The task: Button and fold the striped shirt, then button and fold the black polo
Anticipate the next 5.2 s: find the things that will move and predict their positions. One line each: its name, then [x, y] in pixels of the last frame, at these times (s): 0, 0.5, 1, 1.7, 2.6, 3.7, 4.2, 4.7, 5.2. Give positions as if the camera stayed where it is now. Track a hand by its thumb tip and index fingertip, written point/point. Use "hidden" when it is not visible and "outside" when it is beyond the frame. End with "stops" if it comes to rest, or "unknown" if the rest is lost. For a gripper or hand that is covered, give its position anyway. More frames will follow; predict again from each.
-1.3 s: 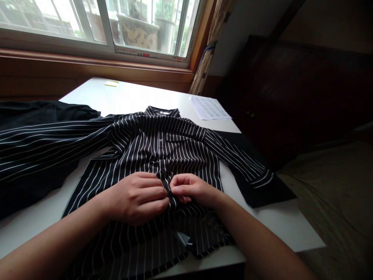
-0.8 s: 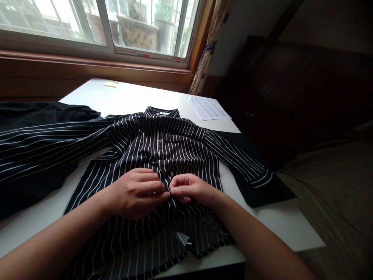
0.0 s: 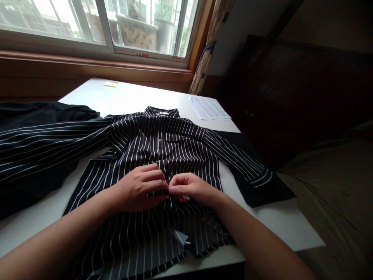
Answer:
black shirt with white stripes: [162, 170] [162, 171] [163, 170] [164, 169] [164, 174] hidden [163, 194] [161, 199] [158, 190]
left hand: [165, 196]/[168, 191] [165, 193]/[168, 192] [163, 193]/[168, 197] [162, 173]/[160, 173] [138, 215]/[134, 211] unknown
right hand: [169, 191]/[171, 193] [169, 193]/[171, 195] [177, 171]/[180, 184] [185, 163]/[188, 173] [209, 227]/[203, 200] unknown

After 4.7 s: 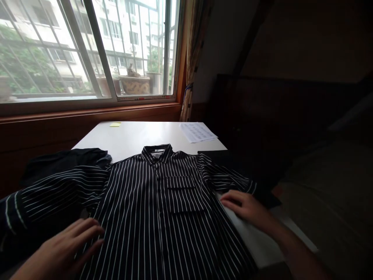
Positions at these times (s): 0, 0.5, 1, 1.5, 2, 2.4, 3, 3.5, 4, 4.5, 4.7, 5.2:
black shirt with white stripes: [160, 220] [160, 215] [160, 213] [161, 211] [160, 213] [161, 214] [158, 205] [159, 201] [160, 205] [163, 211] stops
right hand: [224, 203]/[221, 204] [226, 173]/[229, 174] [247, 170]/[250, 170] [250, 156]/[247, 153] [212, 155]/[212, 155] [172, 153]/[173, 151] [177, 147]/[178, 147] [206, 151]/[207, 151] [242, 165]/[244, 168] unknown

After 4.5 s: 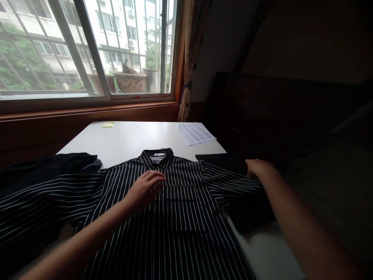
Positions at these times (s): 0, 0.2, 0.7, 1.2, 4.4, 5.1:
left hand: [161, 188]/[166, 182] [135, 159]/[136, 154] [136, 156]/[136, 157] [123, 155]/[123, 152] [157, 180]/[161, 171] [183, 176]/[184, 178]

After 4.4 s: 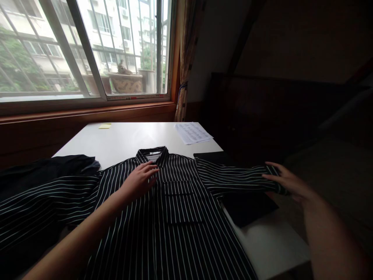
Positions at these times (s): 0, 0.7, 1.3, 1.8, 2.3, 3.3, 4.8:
left hand: [157, 179]/[161, 171] [182, 174]/[183, 176] [160, 207]/[162, 184] [148, 210]/[157, 196] [172, 214]/[178, 199] [157, 216]/[160, 196] [162, 213]/[173, 201]
right hand: [263, 172]/[264, 162] [178, 200]/[165, 178] [178, 205]/[171, 198] [184, 205]/[181, 187] [186, 174]/[187, 165] [192, 196]/[191, 181] [183, 181]/[185, 169]

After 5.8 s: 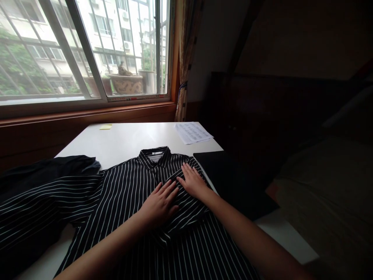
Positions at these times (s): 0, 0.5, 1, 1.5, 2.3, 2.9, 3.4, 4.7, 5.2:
black shirt with white stripes: [158, 221] [159, 220] [157, 222] [157, 221] [154, 218] [153, 218] [153, 220] [154, 213] [154, 213]
left hand: [179, 208]/[182, 189] [174, 216]/[180, 197] [153, 187]/[155, 173] [139, 165]/[136, 156] [135, 164]/[131, 155] [133, 164]/[133, 155] [133, 163]/[132, 155] [136, 162]/[135, 155] [153, 181]/[159, 169]
right hand: [178, 177]/[181, 166] [182, 170]/[185, 159] [178, 165]/[180, 157] [170, 162]/[173, 153] [146, 159]/[145, 155] [147, 158]/[146, 153] [168, 164]/[167, 156] unknown

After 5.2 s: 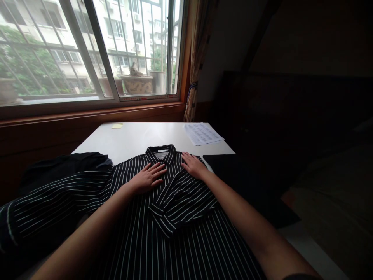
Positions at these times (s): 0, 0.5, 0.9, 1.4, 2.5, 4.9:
left hand: [163, 182]/[168, 170] [162, 181]/[168, 170] [174, 229]/[185, 210] [176, 244]/[185, 239] [179, 239]/[189, 226] unknown
right hand: [181, 164]/[180, 155] [196, 196]/[194, 177] [198, 198]/[194, 178] [208, 182]/[203, 170] [227, 200]/[227, 203] [196, 168]/[194, 162]

